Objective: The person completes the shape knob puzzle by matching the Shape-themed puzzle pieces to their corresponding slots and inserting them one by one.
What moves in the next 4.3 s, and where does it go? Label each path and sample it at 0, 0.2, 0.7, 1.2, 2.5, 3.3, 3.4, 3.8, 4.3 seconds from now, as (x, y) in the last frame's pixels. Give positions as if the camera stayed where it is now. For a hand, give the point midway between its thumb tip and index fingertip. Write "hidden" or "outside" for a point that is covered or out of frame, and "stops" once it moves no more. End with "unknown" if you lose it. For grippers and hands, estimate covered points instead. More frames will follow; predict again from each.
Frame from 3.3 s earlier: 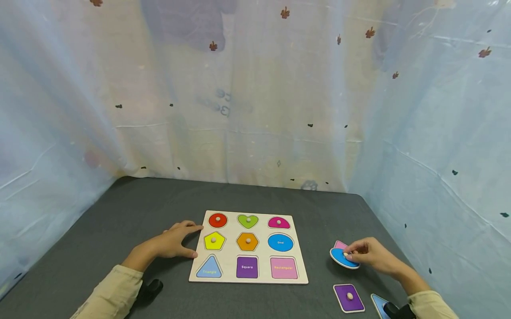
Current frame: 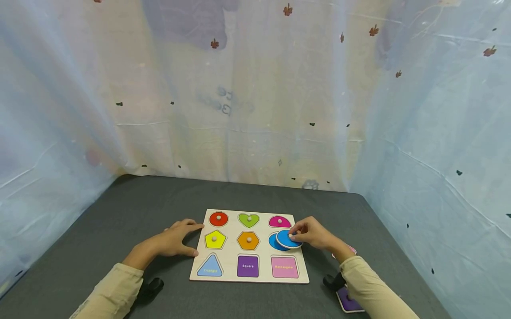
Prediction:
right hand: (287, 238) (284, 237) (280, 238) (279, 239) (283, 236) (304, 238) (308, 239) (322, 244) (338, 253)

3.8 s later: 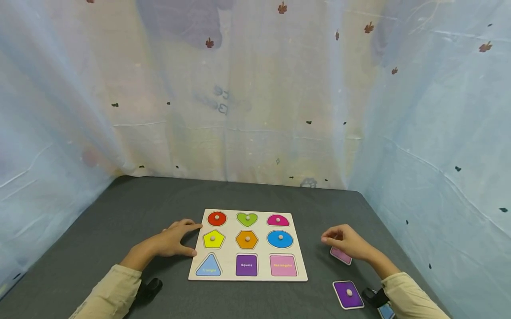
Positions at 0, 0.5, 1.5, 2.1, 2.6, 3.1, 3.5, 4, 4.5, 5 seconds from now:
light blue triangle puzzle piece: (386, 308) (386, 308) (386, 308) (386, 308) (384, 305) (384, 302) (379, 291) (362, 277) (345, 266) (328, 258)
right hand: (320, 242) (336, 251) (368, 278) (381, 301) (383, 304) (383, 303) (377, 292) (360, 277) (342, 266) (325, 258)

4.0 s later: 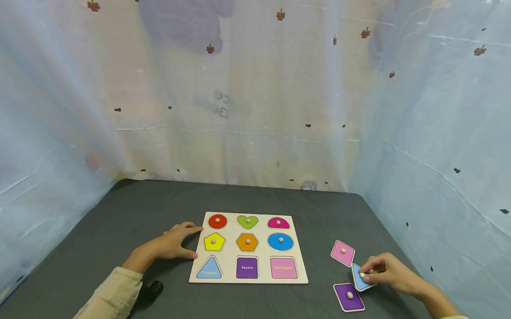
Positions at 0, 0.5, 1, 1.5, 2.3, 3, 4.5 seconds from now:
light blue triangle puzzle piece: (363, 278) (345, 267) (328, 259) (317, 256) (294, 256) (274, 253) (234, 261)
right hand: (360, 279) (343, 268) (325, 259) (313, 256) (291, 256) (270, 254) (228, 260)

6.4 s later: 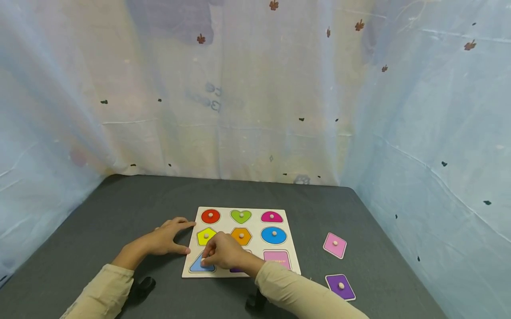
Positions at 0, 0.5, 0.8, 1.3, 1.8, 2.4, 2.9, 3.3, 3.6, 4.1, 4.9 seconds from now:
right hand: (198, 265) (198, 262) (204, 259) (217, 258) (234, 250) (249, 248) (264, 245) (281, 241) (292, 243) (306, 249) (328, 266)

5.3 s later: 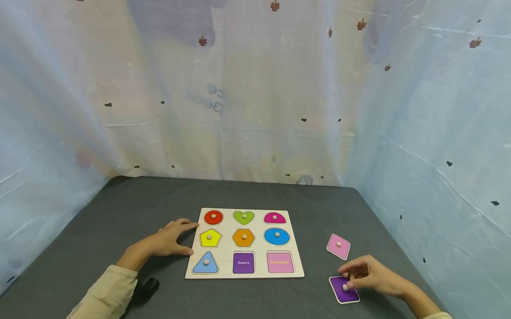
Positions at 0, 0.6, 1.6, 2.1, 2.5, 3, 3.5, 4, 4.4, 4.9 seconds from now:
purple square puzzle piece: (344, 289) (345, 290) (342, 282) (333, 273) (323, 267) (311, 262) (300, 259) (288, 255) (279, 253) (268, 254)
right hand: (342, 283) (344, 291) (340, 283) (330, 274) (320, 267) (307, 262) (296, 259) (284, 256) (275, 254) (264, 255)

